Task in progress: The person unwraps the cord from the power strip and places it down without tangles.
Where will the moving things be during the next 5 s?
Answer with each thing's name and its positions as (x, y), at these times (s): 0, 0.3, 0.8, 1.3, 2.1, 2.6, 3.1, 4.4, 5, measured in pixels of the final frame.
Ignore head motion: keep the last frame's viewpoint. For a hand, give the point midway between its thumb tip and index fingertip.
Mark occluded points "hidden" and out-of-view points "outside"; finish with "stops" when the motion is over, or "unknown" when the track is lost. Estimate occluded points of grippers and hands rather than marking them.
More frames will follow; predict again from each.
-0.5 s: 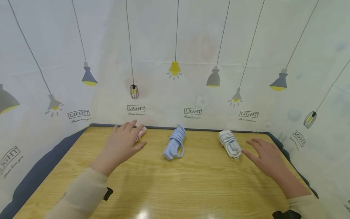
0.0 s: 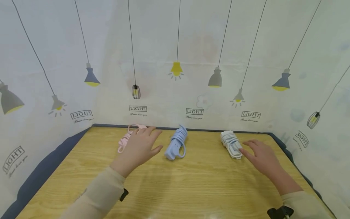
white power strip with cord: (231, 144) (231, 144) (231, 144) (231, 144) (230, 144) (230, 146) (228, 151) (197, 152) (190, 159)
left hand: (163, 137) (168, 139) (176, 144) (183, 145) (185, 145) (192, 152) (193, 151) (183, 141) (186, 155)
right hand: (238, 144) (237, 145) (236, 145) (235, 145) (233, 143) (235, 145) (234, 147) (206, 149) (195, 153)

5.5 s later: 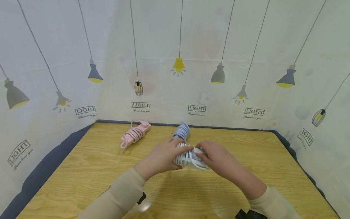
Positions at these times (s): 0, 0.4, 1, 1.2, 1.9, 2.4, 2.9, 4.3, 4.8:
white power strip with cord: (189, 156) (188, 153) (187, 153) (187, 151) (189, 150) (190, 149) (189, 149) (191, 148) (191, 146)
left hand: (187, 156) (186, 152) (186, 153) (186, 151) (191, 149) (191, 149) (191, 149) (192, 147) (193, 146)
right hand: (195, 150) (195, 147) (192, 144) (193, 143) (194, 142) (196, 142) (195, 143) (197, 139) (198, 139)

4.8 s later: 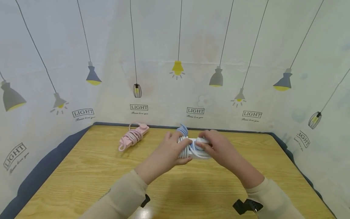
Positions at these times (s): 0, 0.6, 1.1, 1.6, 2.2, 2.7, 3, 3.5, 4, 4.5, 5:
white power strip with cord: (190, 148) (190, 149) (190, 149) (190, 150) (189, 150) (188, 148) (187, 147) (184, 145) (181, 144) stops
left hand: (192, 148) (192, 148) (191, 148) (191, 150) (191, 149) (190, 148) (190, 146) (184, 143) (182, 142) stops
right hand: (196, 141) (197, 141) (197, 142) (198, 142) (200, 140) (204, 136) (206, 134) (208, 134) (208, 139) (207, 141) (212, 135)

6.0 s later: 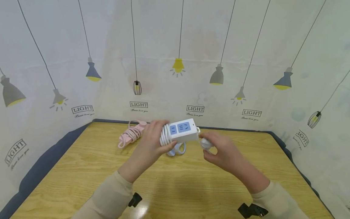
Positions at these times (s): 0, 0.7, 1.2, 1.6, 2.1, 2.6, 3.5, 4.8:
white power strip with cord: (173, 132) (177, 133) (179, 134) (182, 134) (177, 134) (176, 135) (185, 137) (184, 149)
left hand: (174, 132) (178, 131) (180, 132) (182, 134) (176, 134) (175, 134) (177, 132) (174, 144)
right hand: (201, 142) (188, 156) (185, 162) (183, 160) (191, 154) (191, 144) (199, 137) (194, 149)

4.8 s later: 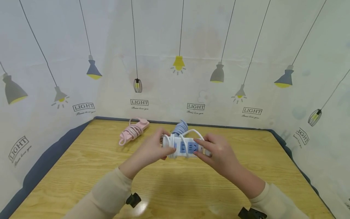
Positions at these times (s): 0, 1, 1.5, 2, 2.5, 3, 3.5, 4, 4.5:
white power strip with cord: (184, 147) (187, 150) (186, 146) (177, 127) (176, 133) (173, 143) (172, 152) (174, 161) (172, 144)
left hand: (174, 142) (182, 144) (178, 140) (168, 126) (169, 129) (168, 137) (166, 142) (169, 149) (164, 137)
right hand: (194, 146) (191, 136) (204, 129) (197, 144) (201, 141) (221, 116) (220, 124) (223, 127) (218, 142)

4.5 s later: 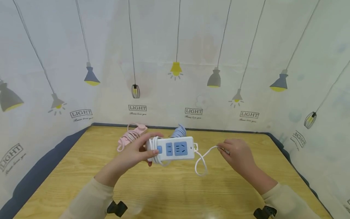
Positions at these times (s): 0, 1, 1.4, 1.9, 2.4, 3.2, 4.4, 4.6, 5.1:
white power strip with cord: (170, 149) (161, 144) (161, 152) (159, 163) (160, 165) (172, 141) (180, 139) (179, 139) (180, 136)
left hand: (163, 141) (155, 138) (156, 145) (155, 153) (155, 153) (165, 137) (171, 137) stops
right hand: (216, 145) (233, 128) (240, 117) (243, 120) (248, 123) (231, 148) (215, 141) (207, 143) (180, 154)

